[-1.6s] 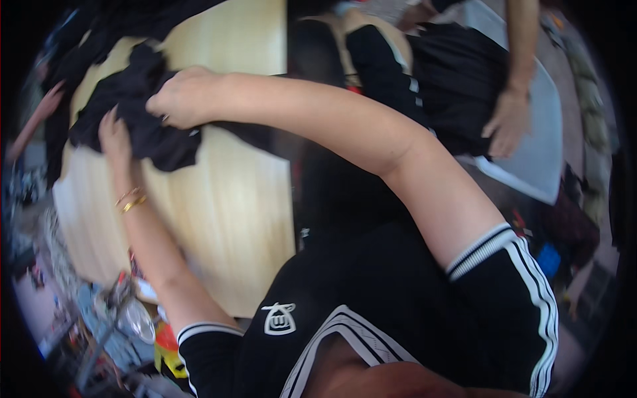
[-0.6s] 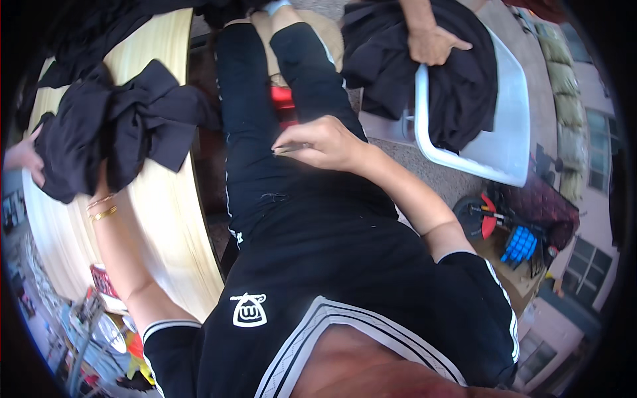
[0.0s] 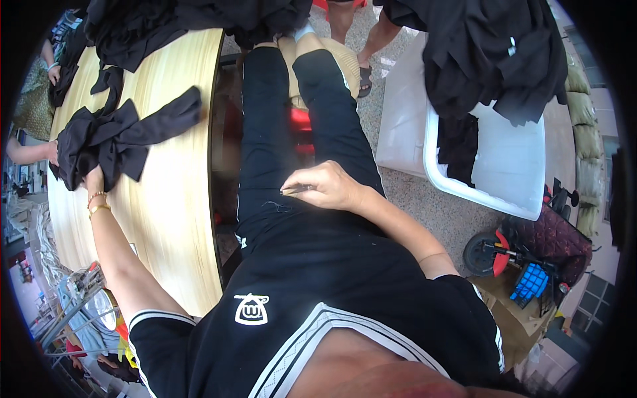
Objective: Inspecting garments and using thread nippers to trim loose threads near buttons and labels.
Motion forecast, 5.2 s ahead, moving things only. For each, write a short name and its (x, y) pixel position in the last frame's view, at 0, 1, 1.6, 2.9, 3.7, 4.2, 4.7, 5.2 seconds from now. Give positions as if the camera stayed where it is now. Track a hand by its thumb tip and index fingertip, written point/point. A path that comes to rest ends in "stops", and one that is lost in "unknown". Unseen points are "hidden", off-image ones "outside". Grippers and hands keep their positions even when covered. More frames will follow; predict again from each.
thread nippers: (296, 189) (292, 201) (297, 203) hidden (198, 106) (195, 98) (210, 78) (170, 127)
dark gray garment: hidden hidden hidden (192, 160) (175, 165) (172, 168) (156, 173) (146, 182)
left hand: (104, 160)/(100, 160) (69, 212)/(61, 217) (79, 223)/(62, 237) (166, 107)/(180, 97) (167, 111)/(185, 107) (160, 116)/(176, 107) (137, 149)/(149, 135) (136, 146)/(151, 130)
right hand: (298, 191)/(289, 187) (287, 209)/(277, 207) (289, 211)/(283, 208) (266, 68)/(266, 55) (206, 118)/(184, 95) (199, 115)/(182, 94) (195, 98)/(193, 79) (179, 136)/(154, 115)

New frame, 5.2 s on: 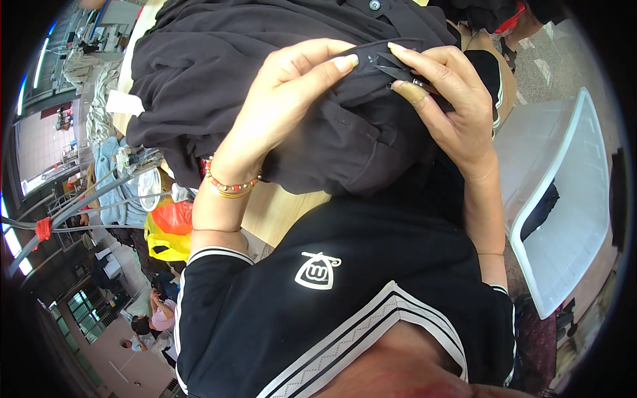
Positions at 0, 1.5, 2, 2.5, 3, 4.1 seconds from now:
thread nippers: (401, 74) (451, 57) (508, 32) (479, 18) (438, 22) (430, 22)
dark gray garment: (333, 109) (341, 60) (378, 55) (379, 43) (374, 45) (357, 46)
left hand: (349, 64)/(369, 57) outside (399, 50)/(416, 17) (395, 8)/(405, 10) (399, 11)/(411, 8) (365, 18)/outside
right hand: (399, 86)/(395, 49) (422, 60)/(435, 31) (504, 41)/(491, 34) (475, 31)/(475, 10) (432, 36)/(435, 4) (431, 37)/(431, 7)

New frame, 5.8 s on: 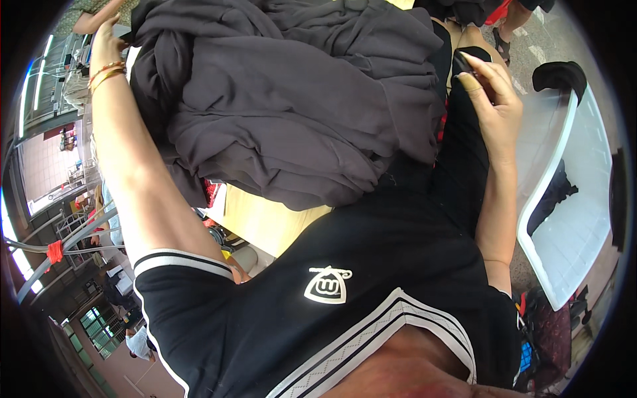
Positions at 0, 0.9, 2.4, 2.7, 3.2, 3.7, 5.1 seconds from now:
thread nippers: (464, 65) hidden (402, 82) (461, 62) (452, 87) hidden (390, 58)
dark gray garment: (309, 90) (372, 99) (333, 73) (317, 81) (349, 92) (233, 81) (306, 94)
left hand: outside/(138, 2) (290, 8)/outside (300, 63)/(255, 26) (367, 199)/(381, 184) (336, 64)/(333, 49) unknown
right hand: (466, 81)/(470, 61) (478, 81)/(466, 78) (381, 87)/(390, 80) (466, 43)/(431, 35) (434, 96)/(427, 82) outside (363, 68)/(358, 38)

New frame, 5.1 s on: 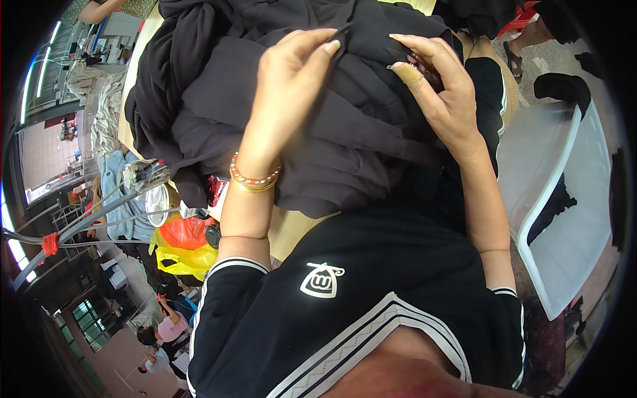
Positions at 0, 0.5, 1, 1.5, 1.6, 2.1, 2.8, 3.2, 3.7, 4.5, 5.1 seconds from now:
thread nippers: (420, 64) (374, 46) (376, 50) (386, 49) (387, 57) (353, 76) (352, 71) (347, 73) (385, 55) (499, 89) (455, 75)
dark gray garment: (333, 90) (325, 93) (323, 97) (341, 101) (334, 104) (321, 115) (315, 109) (319, 111) (287, 58) (188, 20) hidden
dark gray garment: hidden hidden hidden hidden hidden hidden hidden hidden hidden (355, 72) (380, 61)
left hand: (332, 44)/(334, 31) (333, 45)/(345, 37) (332, 48)/(346, 40) (330, 75)/(324, 55) (319, 72)/(315, 52) (314, 59)/(318, 26) (312, 67)/(304, 21) (316, 71)/(306, 23) (355, 126)/(352, 47) unknown
right hand: (394, 70)/(393, 41) (373, 62)/(364, 27) (373, 65)/(361, 33) (387, 61)/(380, 34) (386, 71)/(379, 40) (367, 83)/(351, 56) (365, 82)/(355, 59) (361, 83)/(352, 62) (392, 68)/(388, 44) (483, 85)/(490, 69) (438, 76)/(438, 64)

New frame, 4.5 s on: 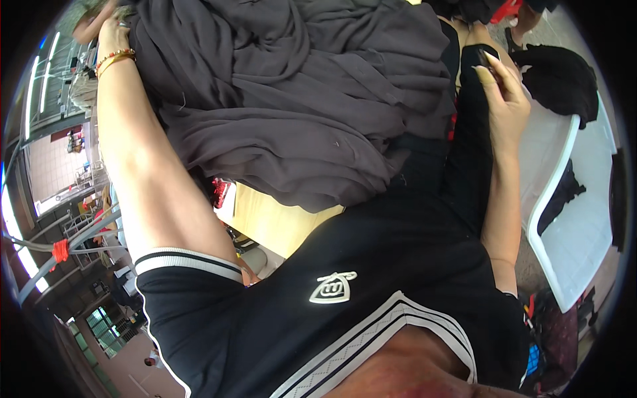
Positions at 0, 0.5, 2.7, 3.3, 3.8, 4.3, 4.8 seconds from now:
thread nippers: (486, 64) (437, 56) hidden (408, 35) (432, 17) (438, 25) (438, 31)
dark gray garment: (333, 70) (357, 55) (359, 28) (342, 59) (339, 60) (350, 79) (349, 71)
left hand: (100, 8)/(84, 9) (346, 52)/(338, 23) outside (315, 17)/(305, 17) (319, 30)/(333, 13) (351, 57)/(352, 31) (339, 40)/(343, 31)
right hand: (468, 62)/(473, 44) (419, 61)/(418, 47) outside (395, 38)/(391, 22) (410, 24)/(409, 18) (416, 37)/(415, 32) (417, 43)/(415, 38)

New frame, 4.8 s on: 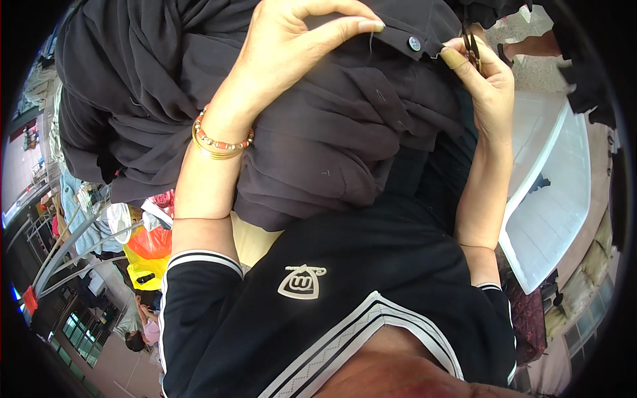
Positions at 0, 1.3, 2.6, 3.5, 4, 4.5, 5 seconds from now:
thread nippers: (472, 50) (378, 23) (366, 41) (460, 48) (438, 53) (411, 47) (432, 49)
dark gray garment: (358, 65) (337, 65) (341, 76) (368, 94) (362, 67) (355, 65) (353, 69)
left hand: (371, 31)/(381, 22) (349, 2)/(358, 4) (354, 13)/(355, 24) (378, 79)/(404, 31) (377, 37)/(377, 34) (372, 29)/(379, 34) (359, 42)/(364, 33)
right hand: (445, 55)/(443, 48) (389, 38)/(371, 9) (385, 51)/(360, 29) (450, 56)/(453, 27) (434, 70)/(437, 37) (405, 58)/(412, 28) (407, 48)/(411, 29)

